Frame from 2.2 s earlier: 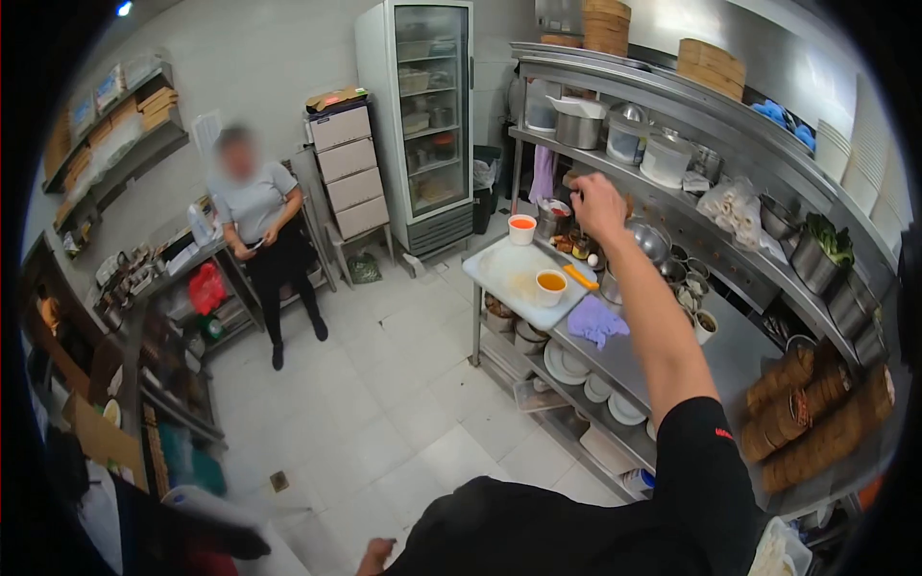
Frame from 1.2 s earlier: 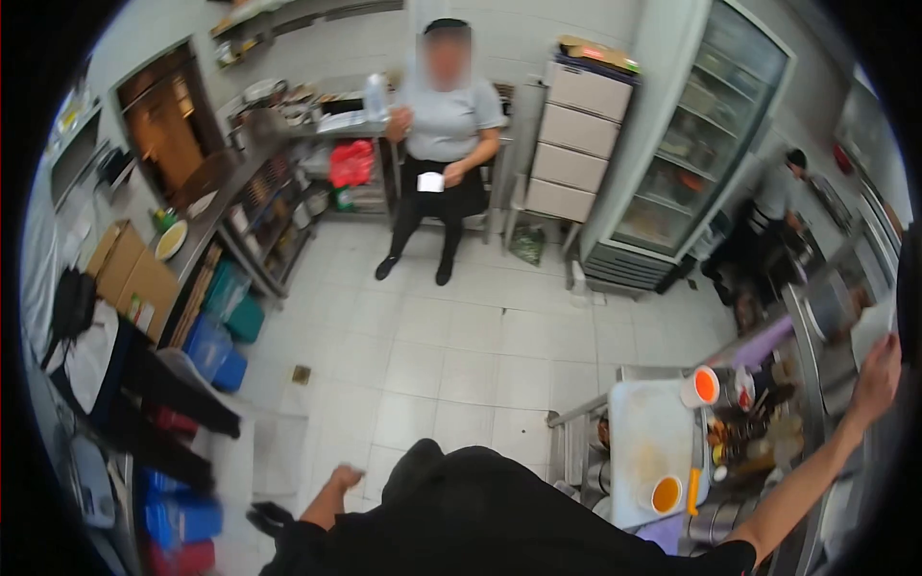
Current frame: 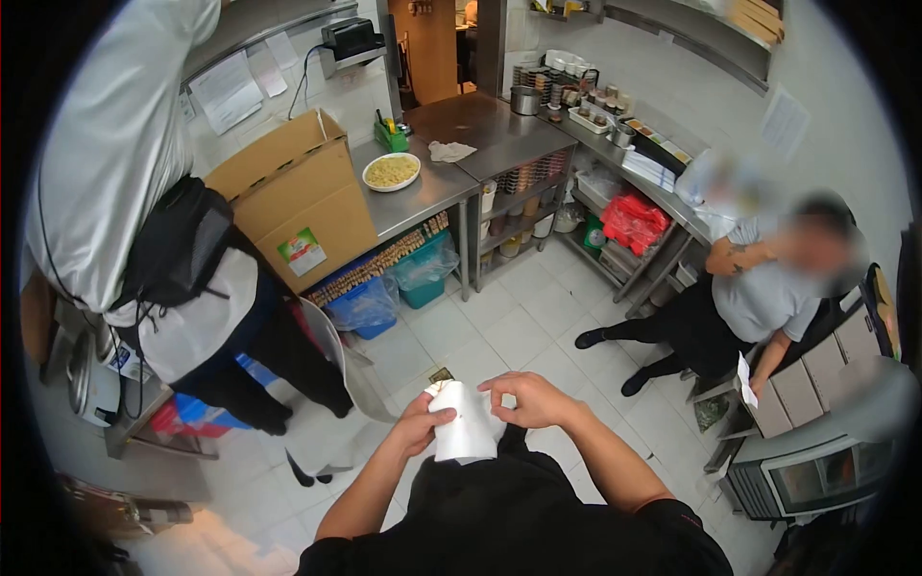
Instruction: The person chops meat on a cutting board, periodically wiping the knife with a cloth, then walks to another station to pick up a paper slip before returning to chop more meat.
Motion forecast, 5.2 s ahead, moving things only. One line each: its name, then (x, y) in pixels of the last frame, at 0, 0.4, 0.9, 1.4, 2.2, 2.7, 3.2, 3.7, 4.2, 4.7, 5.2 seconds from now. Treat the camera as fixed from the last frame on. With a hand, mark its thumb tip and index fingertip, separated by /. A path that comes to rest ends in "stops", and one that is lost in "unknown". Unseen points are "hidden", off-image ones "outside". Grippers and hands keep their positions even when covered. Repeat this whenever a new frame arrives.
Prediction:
white paper towel: (464, 425) (459, 307) (479, 258) (513, 167) (543, 115) (569, 106) (553, 132) (538, 188) (523, 163) (493, 315) outside
left hand: (457, 408)/(455, 386) (458, 300)/(446, 292) (459, 269)/(448, 270) (505, 198)/(505, 209) (541, 135)/(543, 141) (569, 124)/(560, 127) (545, 140)/(547, 148) (529, 196)/(533, 209) (508, 176)/(516, 183) (485, 347)/(470, 329) outside
right hand: (499, 422)/(476, 380) (478, 329)/(460, 287) (484, 257)/(487, 258) (513, 167)/(505, 168) (544, 135)/(537, 138) (570, 115)/(571, 121) (585, 78)/(586, 78) (597, 54)/(598, 56) (521, 171)/(525, 175) (467, 316)/(474, 316) (370, 558)/(376, 559)

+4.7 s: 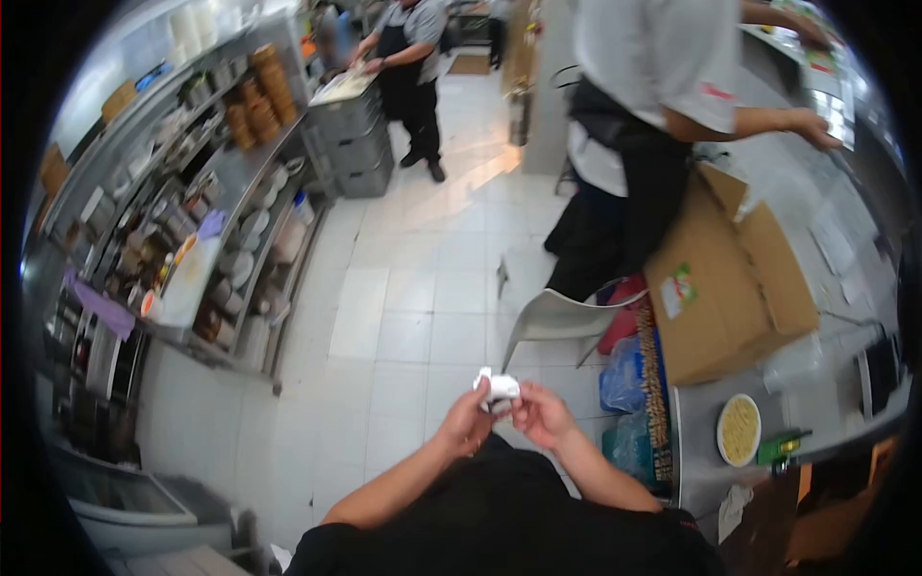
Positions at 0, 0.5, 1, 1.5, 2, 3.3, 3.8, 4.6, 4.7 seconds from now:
white paper towel: (498, 386) (381, 199) (417, 111) (464, 79) (466, 52) (443, 25) (448, 22) (443, 16) (442, 15)
thin rubber band: hidden (398, 199) (445, 118) (469, 81) (471, 52) (449, 23) (448, 21) (444, 15) (443, 15)
left hand: (482, 372)/(509, 377) (367, 196)/(384, 198) (415, 110)/(422, 116) (463, 75)/(469, 79) (464, 51)/(469, 53) (443, 24)/(444, 25) (447, 23)/(449, 23) (442, 16)/(443, 16) (441, 15)/(443, 15)
right hand: (524, 382)/(519, 388) (399, 199)/(397, 204) (421, 108)/(420, 115) (470, 80)/(472, 82) (472, 49)/(471, 50) (451, 20)/(451, 22) (450, 18)/(445, 20) (444, 13)/(444, 13) (444, 14)/(445, 13)

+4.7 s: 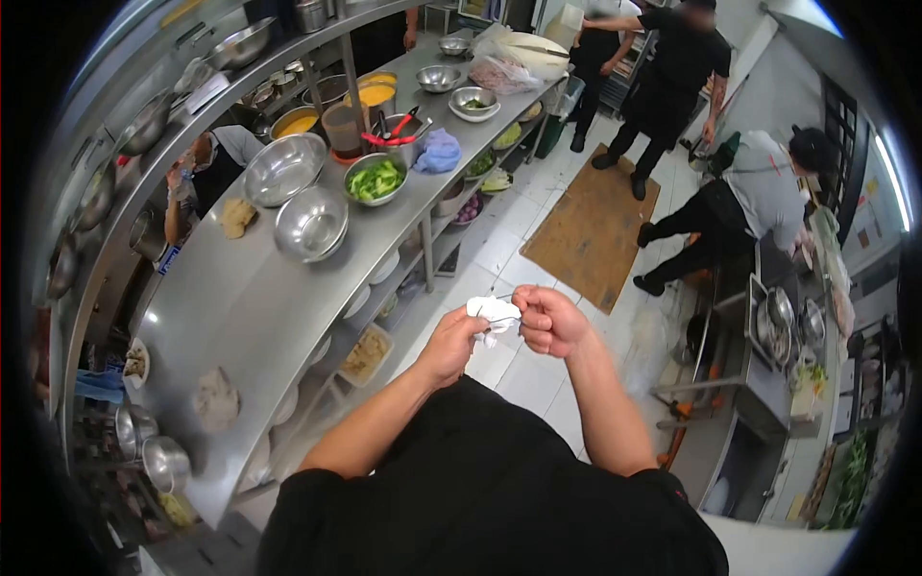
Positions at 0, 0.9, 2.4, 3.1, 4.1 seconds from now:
white paper towel: (493, 315) (591, 102) (564, 43) (569, 26) (570, 29)
thin rubber band: (504, 318) hidden hidden (572, 26) (563, 26)
left hand: (483, 316)/(503, 305) (589, 100)/(593, 105) (566, 40)/(559, 41) (569, 27)/(569, 29) (571, 29)/(569, 32)
right hand: (522, 289)/(525, 304) (589, 117)/(585, 105) (583, 37)/(570, 36) (572, 21)/(573, 24) (561, 22)/(561, 25)

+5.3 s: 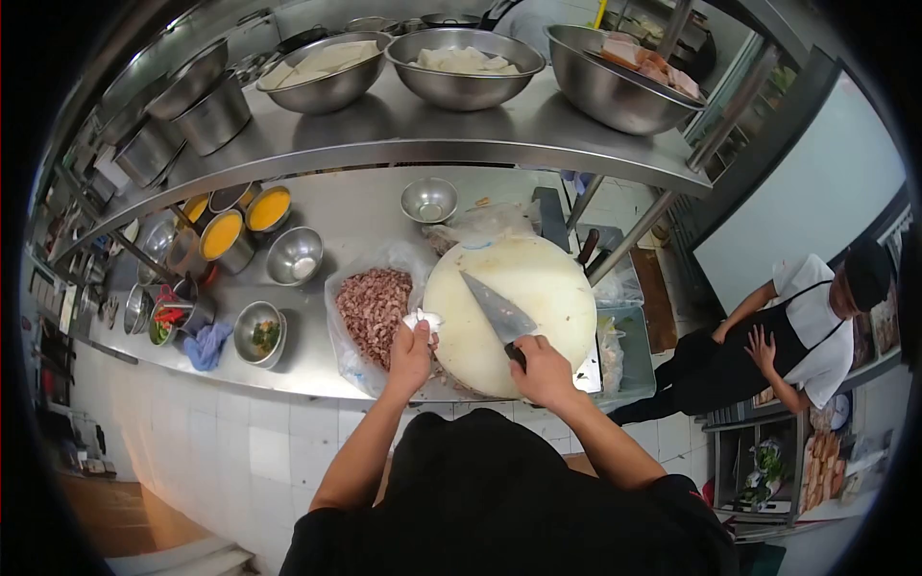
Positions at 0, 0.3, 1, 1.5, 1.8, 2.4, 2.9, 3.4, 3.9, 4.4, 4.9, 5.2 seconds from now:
white paper towel: (422, 321) (445, 274) hidden hidden hidden hidden (454, 315) (420, 338) (462, 305) (495, 326) stops
large kitchen knife with dark handle: (501, 315) (504, 314) (512, 323) (508, 320) (516, 333) (551, 343) (564, 296) (479, 296) (536, 322) (530, 330) (518, 337) (534, 339)
long piece of cooked meat: hidden hidden hidden hidden hidden (490, 203) (511, 313) (487, 320) (491, 318) (517, 335) stops
clear plastic bag of cooked meat: (484, 225) (484, 225) (464, 226) hidden hidden hidden (467, 209) stops
left hand: (426, 317)/(436, 318) (471, 271)/(454, 278) (445, 171)/(439, 155) (490, 205)/(482, 185) (499, 218)/(484, 198) (483, 205)/(478, 168) (480, 333)/(458, 310) (442, 344)/(427, 327) (469, 311)/(465, 298) (502, 332)/(500, 321) stops
right hand: (514, 359)/(521, 334) (521, 363)/(524, 339) (511, 209)/(504, 203) (538, 340)/(542, 323) (552, 369)/(561, 354) (585, 387)/(587, 375) (598, 337)/(603, 316) (510, 328)/(514, 309) (557, 346)/(565, 333) (581, 355)/(578, 337) (569, 362)/(567, 349) (581, 360)/(581, 346)

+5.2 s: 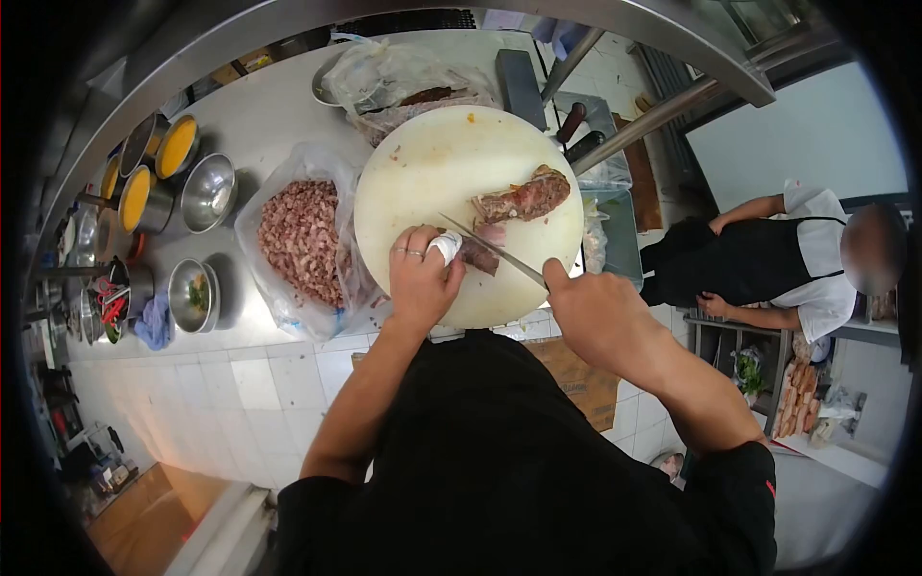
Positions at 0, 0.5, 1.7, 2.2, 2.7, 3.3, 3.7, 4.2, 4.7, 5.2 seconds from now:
white paper towel: (445, 246) (443, 244) (419, 242) (421, 241) (420, 241) (418, 243) (417, 243) (416, 241) (412, 240) (408, 240)
large kitchen knife with dark handle: (503, 255) (489, 249) (489, 256) (466, 240) (481, 256) (480, 259) (477, 235) (455, 232) (469, 249) (457, 239)
long piece of cooked meat: (477, 256) (475, 253) (461, 252) (459, 252) (460, 253) (458, 255) (458, 251) (452, 246) (447, 246) (441, 243)
left hand: (455, 253)/(452, 236) (452, 253)/(450, 234) (431, 246)/(427, 232) (432, 243)/(428, 229) (431, 247)/(427, 232) (429, 244)/(423, 232) (429, 244)/(422, 231) (426, 243)/(421, 232) (423, 241)/(416, 230) (417, 246)/(413, 233)
right hand: (568, 302)/(568, 284) (551, 294)/(553, 280) (558, 309)/(556, 291) (529, 289)/(529, 272) (546, 303)/(541, 284) (538, 302)/(544, 289) (517, 274)/(529, 255) (521, 281)/(522, 262) (530, 285)/(528, 262) (512, 273)/(500, 233)

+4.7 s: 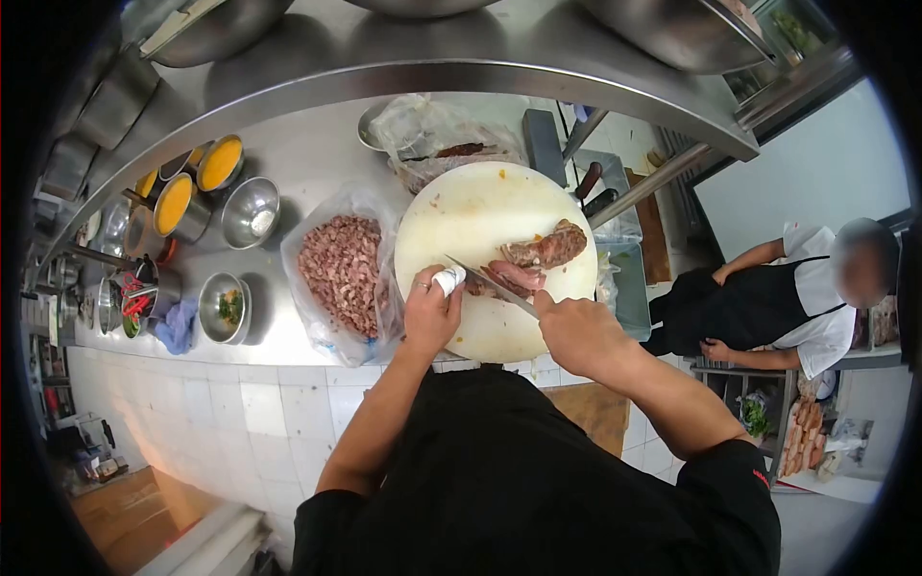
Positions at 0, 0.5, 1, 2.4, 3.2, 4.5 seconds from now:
white paper towel: (449, 279) (445, 279) (444, 281) (441, 280) (439, 280) (517, 294)
large kitchen knife with dark handle: (501, 289) (489, 281) (500, 289) (501, 284) (503, 301) (561, 315)
long piece of cooked meat: (480, 287) (475, 284) (472, 285) (470, 280) (465, 278) (533, 314)
left hand: (459, 281)/(454, 271) (453, 285)/(450, 273) (453, 284)/(451, 272) (452, 283)/(451, 272) (450, 284)/(448, 274) (532, 299)/(523, 281)
right hand: (552, 322)/(550, 302) (536, 313)/(526, 278) (553, 321)/(549, 298) (555, 312)/(547, 294) (559, 329)/(554, 314) (601, 340)/(594, 325)

